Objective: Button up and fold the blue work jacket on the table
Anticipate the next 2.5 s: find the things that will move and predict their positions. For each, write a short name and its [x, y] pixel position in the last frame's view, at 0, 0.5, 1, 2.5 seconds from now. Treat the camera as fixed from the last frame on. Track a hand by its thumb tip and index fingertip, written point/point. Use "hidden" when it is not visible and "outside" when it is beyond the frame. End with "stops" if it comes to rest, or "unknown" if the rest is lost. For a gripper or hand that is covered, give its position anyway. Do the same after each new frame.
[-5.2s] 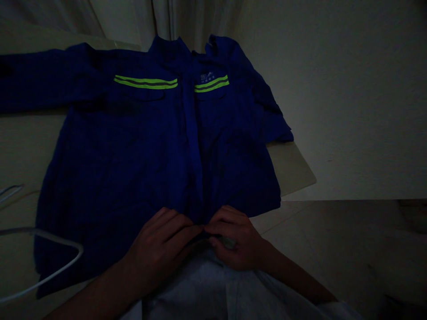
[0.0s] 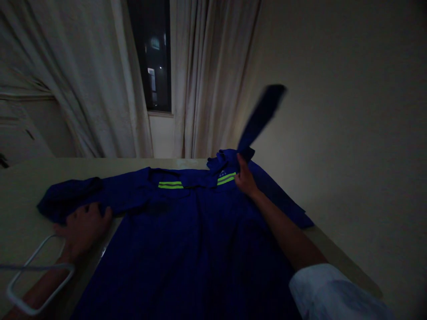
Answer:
left hand: [111, 204]/[100, 207] [91, 200]/[54, 203] [106, 142]/[85, 134] [144, 204]/[148, 187]
right hand: [239, 175]/[241, 155] [225, 191]/[220, 182] [215, 179]/[215, 175] [234, 173]/[230, 165]

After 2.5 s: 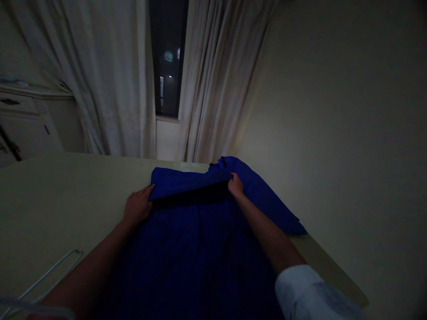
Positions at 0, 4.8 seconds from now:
right hand: [233, 178]/[230, 170] [268, 242]/[261, 221]

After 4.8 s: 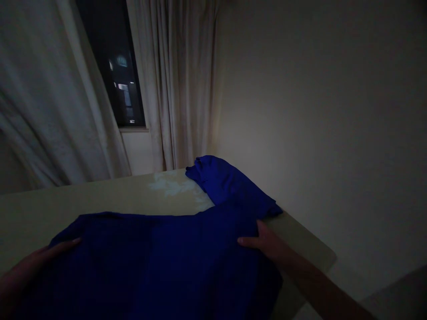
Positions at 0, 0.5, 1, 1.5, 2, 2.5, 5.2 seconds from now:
blue work jacket with reflective stripes: [160, 267] hidden hidden hidden hidden hidden [197, 254]
blue work trousers: [230, 184] [227, 184] [225, 188] [203, 233] [190, 228] [112, 201] [52, 210]
right hand: [241, 235]/[236, 215] [220, 144]/[224, 138] unknown

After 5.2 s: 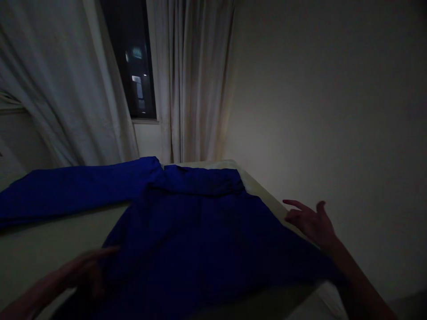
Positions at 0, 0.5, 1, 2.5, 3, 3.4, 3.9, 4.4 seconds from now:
blue work jacket with reflective stripes: [200, 244] [194, 244] [194, 241] [195, 236] [195, 231] [192, 233] [197, 227] [200, 230]
right hand: [313, 197]/[284, 204] [215, 195]/[214, 194] [209, 174]/[208, 173] [209, 186]/[209, 182] [200, 170]/[204, 167] [200, 176]/[204, 178] [202, 175]/[203, 178] [211, 169]/[208, 174]

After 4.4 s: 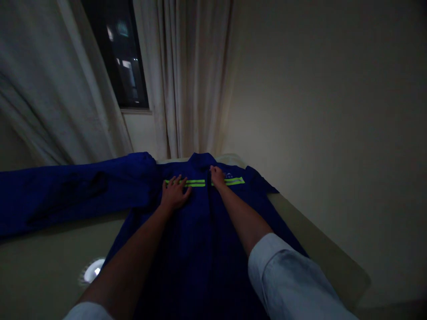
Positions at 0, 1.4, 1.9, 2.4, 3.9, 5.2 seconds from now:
blue work jacket with reflective stripes: [200, 236] [203, 251] [195, 244] [192, 242] [191, 245] [204, 259]
left hand: [191, 186]/[186, 179] outside unknown
right hand: [211, 165]/[208, 170] outside [205, 197]/[199, 188] [205, 180]/[207, 178] [207, 178]/[207, 177] [214, 201]/[214, 201]

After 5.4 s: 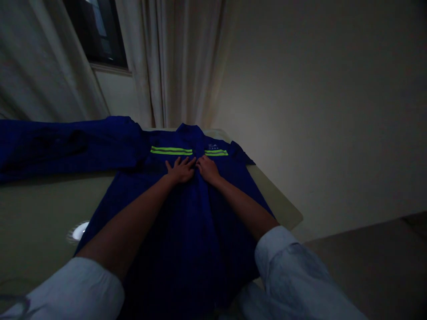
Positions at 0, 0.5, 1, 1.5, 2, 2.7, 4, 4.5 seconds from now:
blue work jacket with reflective stripes: [187, 209] [186, 202] [186, 214] [184, 198] [185, 199] [184, 197] [180, 196] [179, 198]
left hand: [193, 168]/[195, 160] [194, 162]/[194, 155] [211, 194]/[212, 192] [207, 257]/[214, 249] [206, 267]/[213, 261] [204, 257]/[211, 259] [205, 259]/[206, 260] [205, 263]/[208, 266]
right hand: [196, 165]/[197, 165] [208, 227]/[209, 228] [224, 259]/[221, 262] [220, 260]/[220, 260] [221, 268]/[220, 266] [222, 263]/[221, 259] [218, 266]/[216, 262] [214, 263]/[214, 264]

